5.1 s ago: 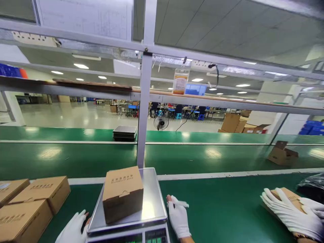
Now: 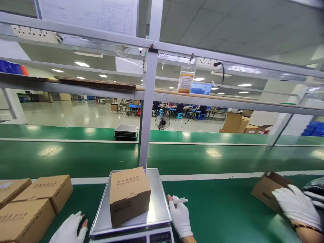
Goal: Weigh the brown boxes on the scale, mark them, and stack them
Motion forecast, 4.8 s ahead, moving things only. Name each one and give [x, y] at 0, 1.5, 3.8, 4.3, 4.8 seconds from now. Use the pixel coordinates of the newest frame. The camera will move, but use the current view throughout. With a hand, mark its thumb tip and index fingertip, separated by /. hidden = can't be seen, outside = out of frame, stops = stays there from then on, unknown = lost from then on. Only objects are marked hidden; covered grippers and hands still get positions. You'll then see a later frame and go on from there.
brown cardboard box: [130, 195] [128, 190] [81, 209] [76, 192] [76, 192]
brown cardboard box: [272, 190] hidden hidden [205, 207] [186, 184]
white marker pen: [178, 201] [141, 156] hidden [207, 223] [202, 176]
left hand: [84, 221]/[83, 215] [114, 211]/[112, 196] [86, 218]/[74, 212] unknown
right hand: [170, 195]/[170, 204] [130, 162]/[133, 171] unknown

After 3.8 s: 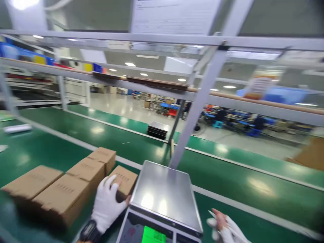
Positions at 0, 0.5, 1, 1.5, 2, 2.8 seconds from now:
brown cardboard box: [123, 182] [120, 168] stops
brown cardboard box: hidden outside [229, 209] [168, 189] [168, 189] [169, 187]
white marker pen: hidden outside [257, 210] [215, 199] [225, 240] [190, 160]

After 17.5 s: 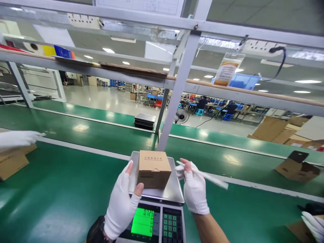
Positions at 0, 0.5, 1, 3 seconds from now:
white marker pen: [204, 175] [166, 142] [166, 142] [174, 181]
left hand: [142, 184]/[135, 165] [145, 181]/[142, 168] [145, 181]/[142, 168] unknown
right hand: [182, 165]/[177, 163] [156, 145]/[157, 153] [156, 146]/[156, 153] [165, 169]/[162, 163]

